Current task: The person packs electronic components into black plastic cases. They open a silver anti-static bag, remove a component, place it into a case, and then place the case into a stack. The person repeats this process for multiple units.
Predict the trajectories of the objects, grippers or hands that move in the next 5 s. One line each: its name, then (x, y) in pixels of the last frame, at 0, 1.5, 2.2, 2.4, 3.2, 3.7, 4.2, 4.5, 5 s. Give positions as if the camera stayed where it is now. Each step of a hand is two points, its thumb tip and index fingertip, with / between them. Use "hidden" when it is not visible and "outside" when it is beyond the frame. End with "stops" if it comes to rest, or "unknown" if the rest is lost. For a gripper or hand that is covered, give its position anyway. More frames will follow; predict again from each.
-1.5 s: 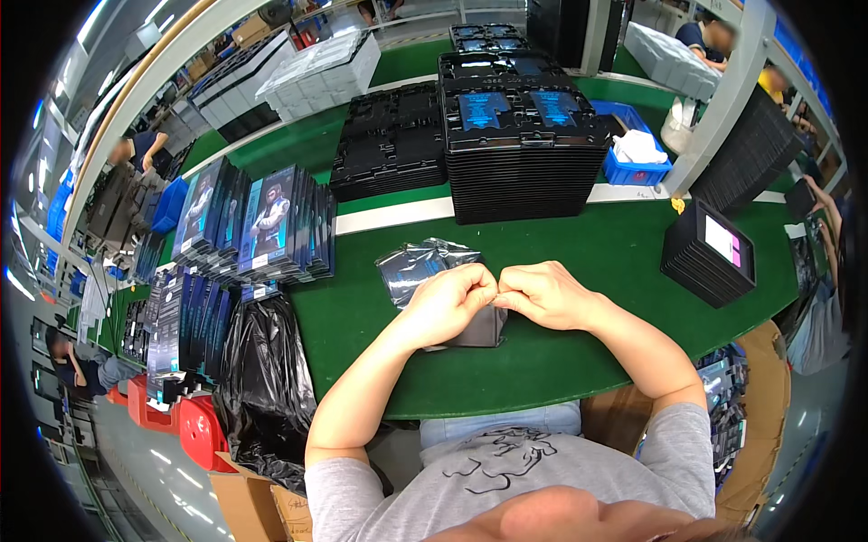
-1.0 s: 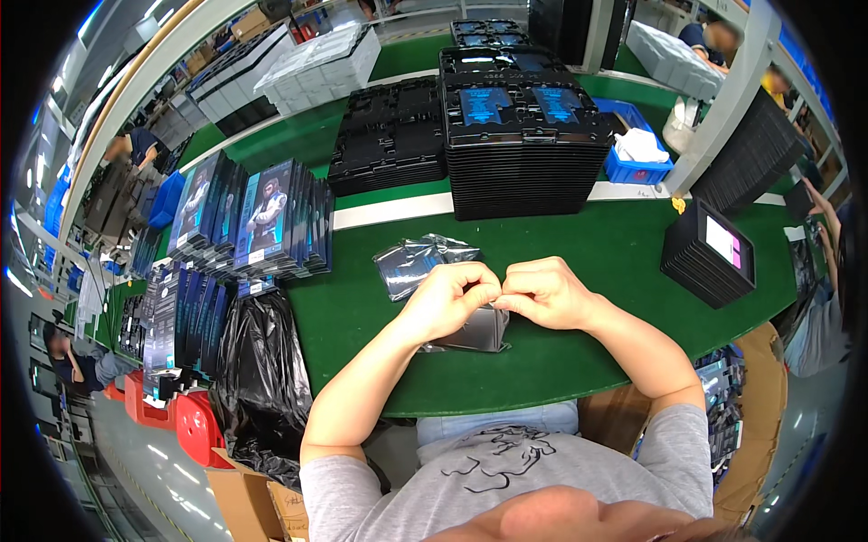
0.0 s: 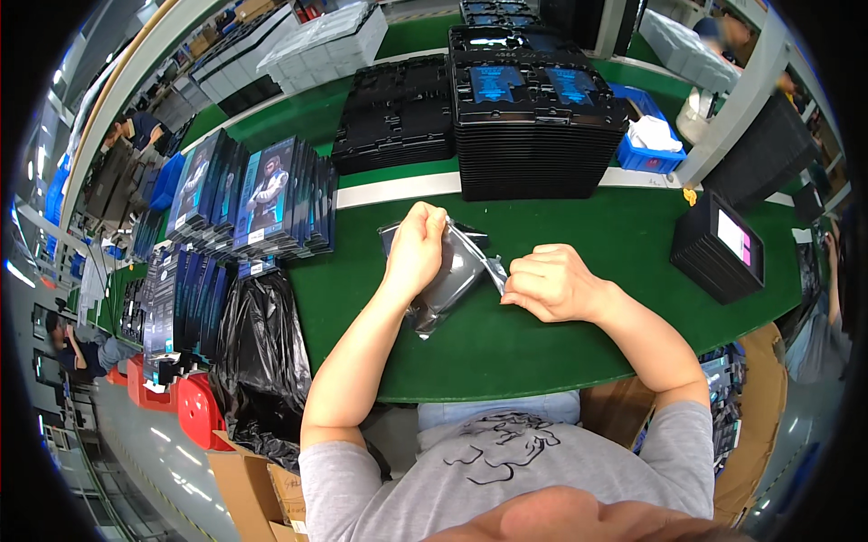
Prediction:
silver anti-static bag: (446, 282) (465, 291) (480, 299) (467, 301) (462, 309) (459, 316) (459, 322) (458, 322) (449, 315)
black solid-state drive: (452, 272) (493, 256) (515, 217) (547, 120) hidden hidden hidden hidden hidden
black plastic tray: (393, 125) (393, 125) (393, 125) (393, 125) (393, 125) (393, 125) (389, 120) (360, 78) (518, 79)
left hand: (441, 209)/(437, 224) (473, 233)/(464, 235) (496, 254)/(481, 232) (492, 255)/(477, 231) (506, 267)/(491, 241) (509, 276)/(496, 251) (513, 277)/(502, 252) (512, 273)/(501, 248) (501, 260)/(489, 231)
right hand: (504, 301)/(523, 290) (514, 239)/(518, 248) (522, 227)/(520, 210) (547, 133)/(554, 112) (492, 24)/(482, 21) (393, 109)/(398, 95) (424, 137)/(413, 122) (407, 84)/(407, 65) (587, 107)/(572, 74)

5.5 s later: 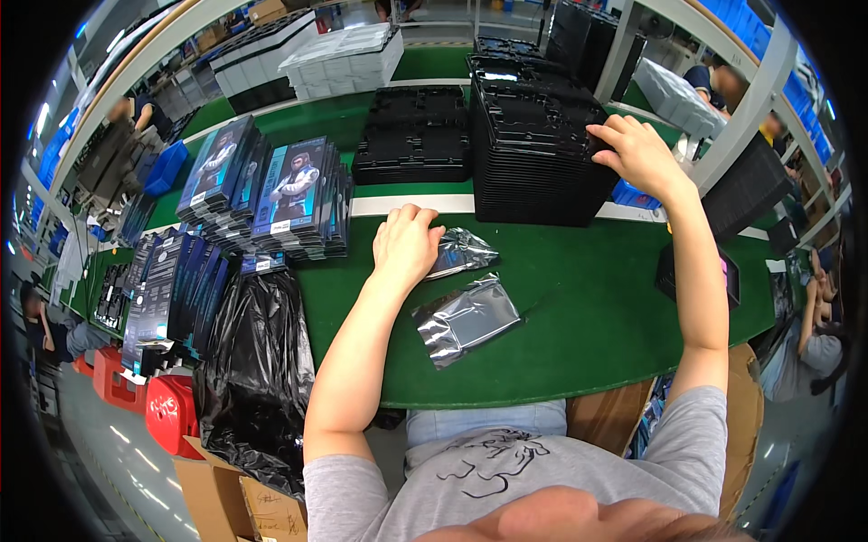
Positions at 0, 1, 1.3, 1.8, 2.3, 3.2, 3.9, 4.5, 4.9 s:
silver anti-static bag: (449, 253) (467, 246) (462, 230) (487, 230) (473, 265) (464, 287) (461, 290) (461, 293) (467, 281)
black solid-state drive with blue label: (442, 256) (458, 254) (460, 241) (489, 234) (473, 269) (463, 290) (461, 292) (463, 295) (469, 283)
left hand: (442, 232)/(431, 215) (448, 229)/(442, 230) (437, 212)/(442, 214) (467, 216)/(459, 186) (478, 248)/(472, 243) (483, 273)/(479, 270) (475, 262)/(472, 266) (481, 251)/(479, 259) (479, 245)/(474, 248)
right hand: (599, 159)/(594, 131) (508, 215)/(501, 218) (484, 253)/(490, 229) (498, 253)/(485, 225) (491, 258)/(494, 241) (490, 283)/(499, 281) (481, 269)/(495, 267) (488, 267)/(490, 263) (487, 247)/(493, 252)

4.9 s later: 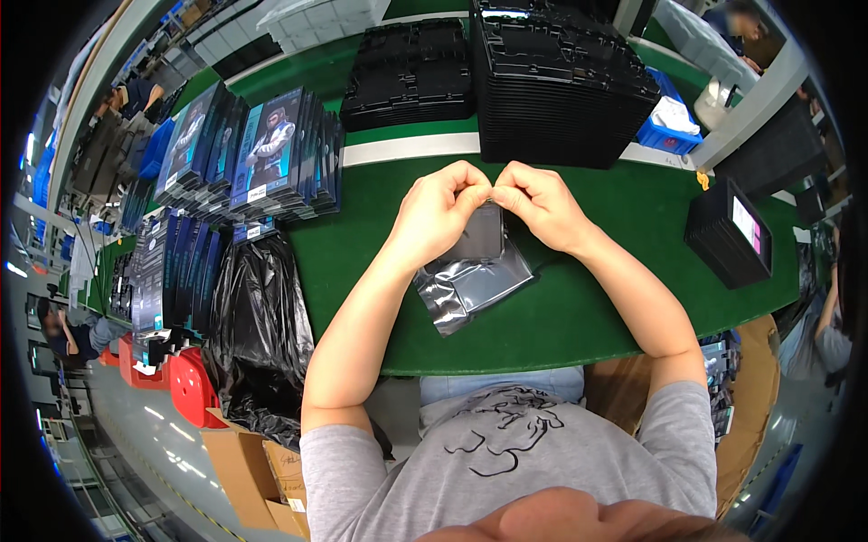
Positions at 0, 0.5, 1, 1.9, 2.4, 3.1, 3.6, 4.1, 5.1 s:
silver anti-static bag: (471, 234) (464, 233) (433, 218) (472, 227) (464, 247) (462, 243) (463, 245) (439, 223) (457, 210)
black solid-state drive with blue label: (473, 236) (471, 233) (473, 231) (478, 227) (467, 248) (465, 244) (466, 246) (441, 224) (463, 206)
left hand: (484, 192)/(479, 195) (483, 200)/(476, 196) (487, 199)/(488, 200) (488, 197)/(480, 193) (477, 193)/(471, 200) (480, 193)/(467, 196) (482, 197)/(476, 205) (435, 164)/(432, 172) (456, 170)/(450, 170)
right hand: (492, 194)/(500, 199) (497, 201)/(503, 204) (498, 190)/(501, 198) (496, 193)/(502, 197) (490, 211)/(503, 208) (480, 225)/(492, 207) (489, 216)/(503, 217) (493, 242)/(510, 244) (489, 202)/(491, 199)

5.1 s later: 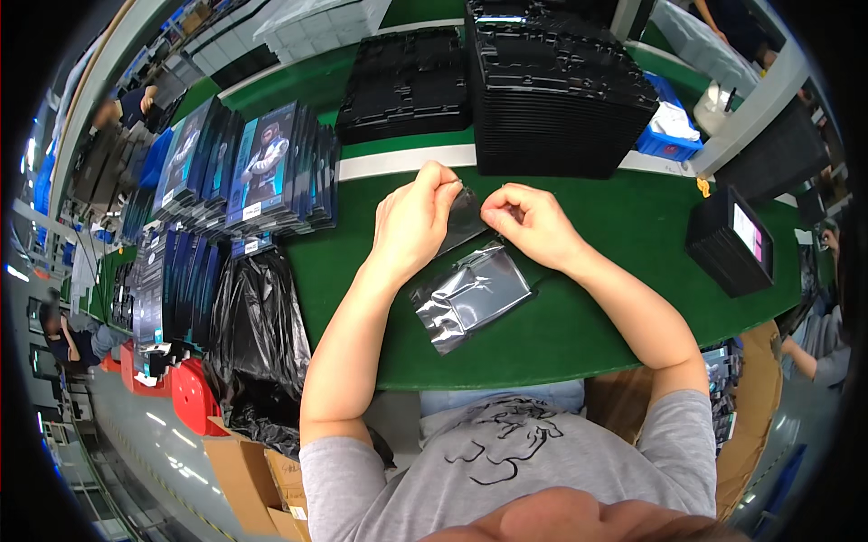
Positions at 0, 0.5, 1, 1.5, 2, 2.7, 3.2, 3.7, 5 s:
silver anti-static bag: (471, 295) (471, 295) (471, 295) (471, 295) (471, 295) (471, 295) (471, 295) (471, 295) (492, 235)
silver anti-static bag: (453, 224) (447, 236) (443, 236) (441, 238) (448, 237) (448, 238) (445, 240) (448, 240) (484, 232)
black solid-state drive with blue label: (458, 220) (482, 203) (617, 14) (564, 23) (603, 54) (597, 52) (603, 60) stops
left hand: (451, 184)/(445, 184) (445, 185)/(438, 187) (441, 189)/(431, 194) (445, 192)/(437, 194) (453, 197)/(446, 197) (454, 197)/(446, 197) (447, 198)/(438, 200) (450, 199)/(441, 201) (480, 245)/(484, 217)
right hand: (485, 215)/(487, 211) (503, 185)/(504, 191) outside/(629, 0) (552, 25)/(567, 29) (622, 87)/(615, 71) (596, 89)/(598, 66) (585, 102)/(592, 72) (575, 102)/(592, 64) (501, 251)/(504, 231)

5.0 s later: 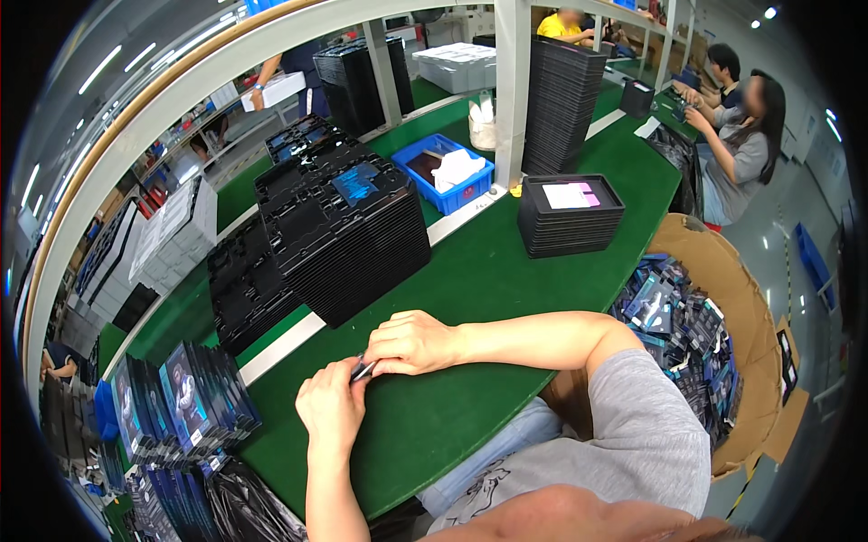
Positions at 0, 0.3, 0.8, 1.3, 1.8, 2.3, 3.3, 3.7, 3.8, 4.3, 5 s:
silver anti-static bag: (364, 369) (322, 329) (313, 316) (330, 314) (353, 334) (361, 337) (361, 341) (362, 339) stops
silver anti-static bag: (358, 370) (305, 341) (306, 304) (330, 303) (361, 323) (376, 337) (334, 322) (346, 315) (353, 315) (358, 305) (364, 302)
left hand: (363, 380)/(350, 360) (288, 365)/(287, 353) (299, 363)/(299, 357) (310, 364)/(310, 354) (316, 366)/(315, 359) (345, 369)/(343, 367) (346, 369)/(330, 365) (344, 368)/(331, 366) (345, 368)/(333, 367) (346, 366)/(324, 345) (339, 368)/(327, 360)
right hand: (379, 375)/(371, 360) (374, 347)/(360, 299) (396, 436)/(354, 420) (399, 433)/(368, 424) (394, 418)/(359, 404) (368, 361)/(343, 330) (364, 356)/(355, 350) (366, 359)/(353, 350) (369, 362)/(349, 348) (370, 358)/(362, 351) (368, 351)/(358, 347)

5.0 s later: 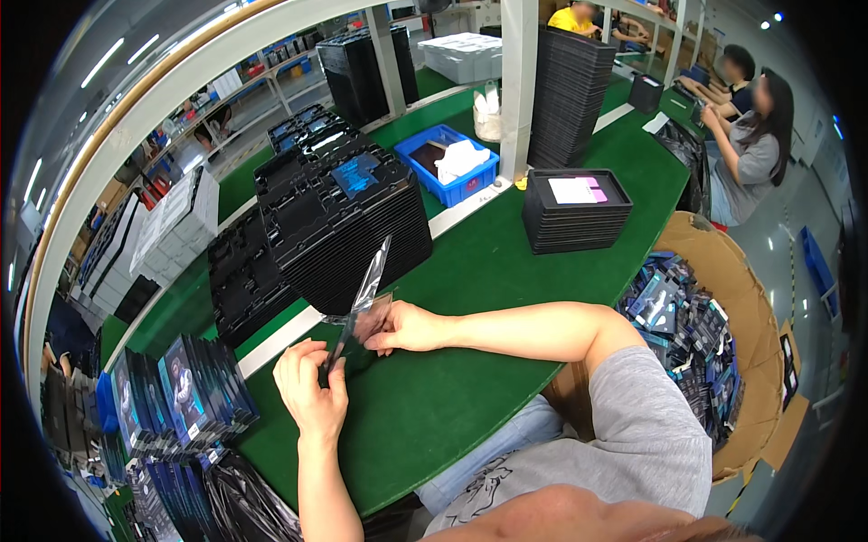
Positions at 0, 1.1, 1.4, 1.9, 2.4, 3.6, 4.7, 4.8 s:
silver anti-static bag: (364, 328) (335, 321) (189, 391) outside hidden hidden hidden hidden
silver anti-static bag: (364, 295) (312, 288) (171, 393) outside hidden hidden hidden hidden
left hand: (337, 362)/(325, 355) (325, 356)/(308, 361) (216, 424)/(197, 437) outside (232, 526)/outside outside (202, 520)/(186, 540) (202, 516)/(186, 538)
right hand: (367, 345)/(358, 340) (374, 338)/(361, 309) (371, 327)/(360, 312) (372, 337)/(365, 331) (377, 340)/(369, 334) (383, 344)/(380, 342) stops

